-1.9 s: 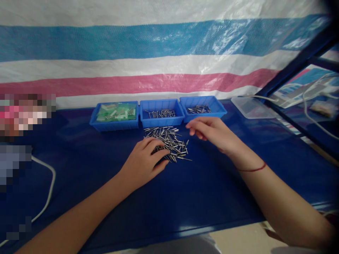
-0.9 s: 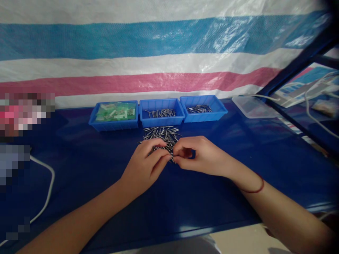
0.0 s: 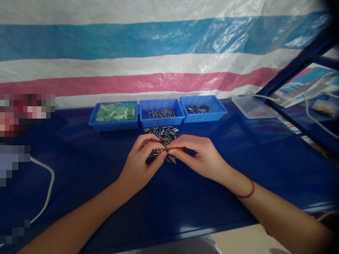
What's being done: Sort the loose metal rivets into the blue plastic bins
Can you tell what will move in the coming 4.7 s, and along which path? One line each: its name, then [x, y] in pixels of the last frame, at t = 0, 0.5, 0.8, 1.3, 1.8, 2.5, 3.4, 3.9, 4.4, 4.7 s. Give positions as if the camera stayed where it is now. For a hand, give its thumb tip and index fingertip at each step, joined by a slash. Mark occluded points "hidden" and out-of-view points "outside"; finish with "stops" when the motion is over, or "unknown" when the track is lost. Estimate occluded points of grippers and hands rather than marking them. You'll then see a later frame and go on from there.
left hand: [163, 152]/[165, 149] [153, 145]/[158, 142] [156, 153]/[155, 149] [155, 147]/[155, 146] [159, 148]/[160, 149] [164, 153]/[165, 152] [167, 161]/[172, 160] [166, 157]/[170, 157] [166, 155]/[165, 146] [166, 154]/[165, 153]
right hand: [171, 154]/[166, 153] [201, 110]/[195, 114] [190, 119]/[186, 124] [180, 134]/[176, 139] [170, 150]/[170, 150] [172, 153]/[169, 153] [180, 132]/[179, 134] [175, 146]/[169, 144] [167, 158]/[167, 162] [168, 159]/[168, 161]

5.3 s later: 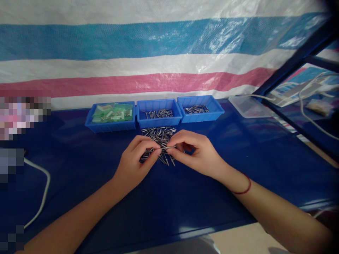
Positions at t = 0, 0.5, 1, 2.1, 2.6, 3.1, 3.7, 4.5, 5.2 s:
silver metal rivet: [167, 147] [203, 104] hidden hidden hidden hidden hidden hidden hidden
silver metal rivet: hidden hidden hidden hidden hidden hidden [164, 146] [162, 150] [192, 106]
left hand: [158, 151]/[159, 150] [155, 150]/[158, 145] [159, 157]/[161, 155] [162, 155]/[165, 154] [158, 152]/[159, 146] [154, 157]/[161, 155] [158, 150]/[159, 149] [163, 155]/[163, 153] [158, 157]/[158, 145]
right hand: [170, 151]/[168, 150] [207, 103]/[207, 115] [183, 125]/[179, 125] [168, 152]/[168, 151] [169, 148]/[167, 149] [198, 112]/[193, 116] [169, 148]/[166, 146] [166, 153]/[165, 152] [192, 115]/[188, 119]

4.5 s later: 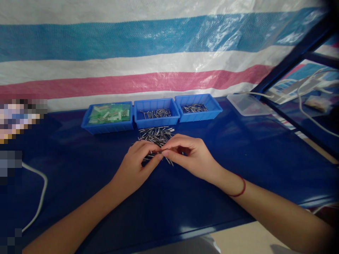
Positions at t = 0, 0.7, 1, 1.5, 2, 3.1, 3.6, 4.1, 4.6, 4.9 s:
silver metal rivet: [159, 151] [189, 106] hidden hidden hidden hidden hidden hidden hidden hidden
silver metal rivet: hidden hidden hidden hidden hidden hidden hidden [180, 171] [174, 177] [174, 167]
left hand: [161, 156]/[160, 154] [156, 158]/[155, 145] [148, 161]/[148, 159] [151, 153]/[151, 153] [159, 154]/[162, 157] [160, 159]/[156, 145] [164, 163]/[172, 159] [166, 167]/[165, 164] [160, 160]/[161, 159] [157, 159]/[159, 159]
right hand: [163, 154]/[162, 153] [189, 115]/[186, 119] [193, 112]/[189, 118] [172, 142]/[169, 145] [163, 157]/[159, 155] [165, 153]/[161, 155] [204, 104]/[198, 108] [181, 126]/[175, 127] [180, 186]/[186, 181] [180, 165]/[182, 166]

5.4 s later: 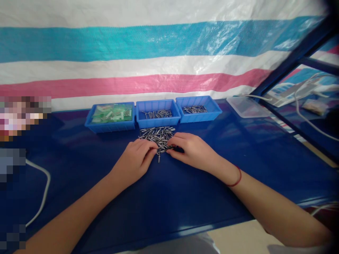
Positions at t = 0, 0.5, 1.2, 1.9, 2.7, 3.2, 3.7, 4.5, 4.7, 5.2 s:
silver metal rivet: hidden [161, 151] [159, 149] [198, 104] hidden hidden hidden hidden hidden hidden
silver metal rivet: hidden hidden hidden hidden hidden [163, 149] [163, 151] [162, 142] [192, 104] hidden
left hand: [156, 152]/[158, 151] [158, 151]/[164, 152] [160, 153]/[161, 152] [161, 159]/[156, 161] [154, 150]/[154, 155] [158, 151]/[158, 156] [162, 157]/[163, 153] [160, 156]/[157, 145] [164, 161]/[166, 156] [167, 162]/[169, 161]
right hand: [169, 151]/[169, 150] [165, 154]/[162, 150] [167, 151]/[163, 149] [198, 109]/[193, 114] [172, 144]/[169, 143] [168, 151]/[166, 148] [168, 154]/[165, 152] [170, 143]/[165, 146] [191, 113]/[186, 117] [187, 118]/[181, 126]

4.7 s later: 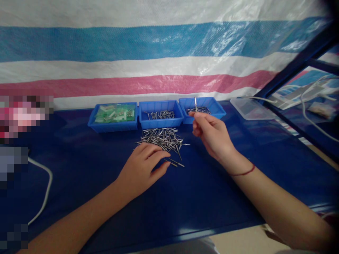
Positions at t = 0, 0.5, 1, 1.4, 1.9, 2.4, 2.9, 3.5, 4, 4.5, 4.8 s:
silver metal rivet: [172, 164] [172, 164] [170, 165] [166, 151] [164, 148] [164, 148] [165, 151] [167, 149] hidden hidden hidden
silver metal rivet: [178, 164] [178, 164] [178, 164] [178, 164] [178, 164] [178, 164] [178, 164] [178, 164] [178, 164] [171, 158] [166, 152]
left hand: [167, 163]/[169, 157] [169, 163]/[172, 162] [166, 163]/[166, 162] [163, 154]/[165, 151] [160, 151]/[160, 148] [160, 152]/[162, 151] [161, 154]/[163, 152] [162, 153]/[164, 153] [169, 168]/[173, 162] [165, 158]/[164, 158] [162, 154]/[163, 154]
right hand: [195, 114]/[190, 118] [191, 119]/[185, 128] [178, 133]/[175, 140] [168, 156]/[166, 159] [166, 154]/[163, 152] [167, 154]/[164, 153] [167, 155]/[166, 152] [171, 152]/[173, 153] [206, 109]/[198, 112] [173, 145]/[172, 149] [169, 156]/[166, 159]

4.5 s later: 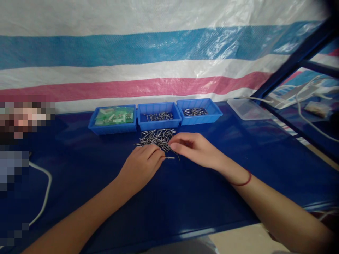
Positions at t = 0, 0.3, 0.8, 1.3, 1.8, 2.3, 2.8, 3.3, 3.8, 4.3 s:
silver metal rivet: [169, 158] [163, 152] [162, 152] [162, 150] [167, 147] hidden hidden hidden hidden hidden
left hand: [163, 159]/[163, 159] [160, 155]/[162, 155] [159, 152]/[159, 150] [158, 151]/[159, 150] [160, 153]/[161, 152] [155, 149]/[156, 142] [152, 149]/[157, 144] [158, 156]/[159, 149] [158, 154]/[158, 152] [160, 153]/[158, 153]
right hand: [171, 146]/[170, 150] [167, 156]/[164, 160] [165, 157]/[163, 158] [166, 154]/[164, 154] [171, 152]/[169, 151] [198, 112]/[194, 117] [180, 132]/[178, 128] [172, 143]/[170, 140] [166, 156]/[161, 155] [165, 157]/[159, 156]

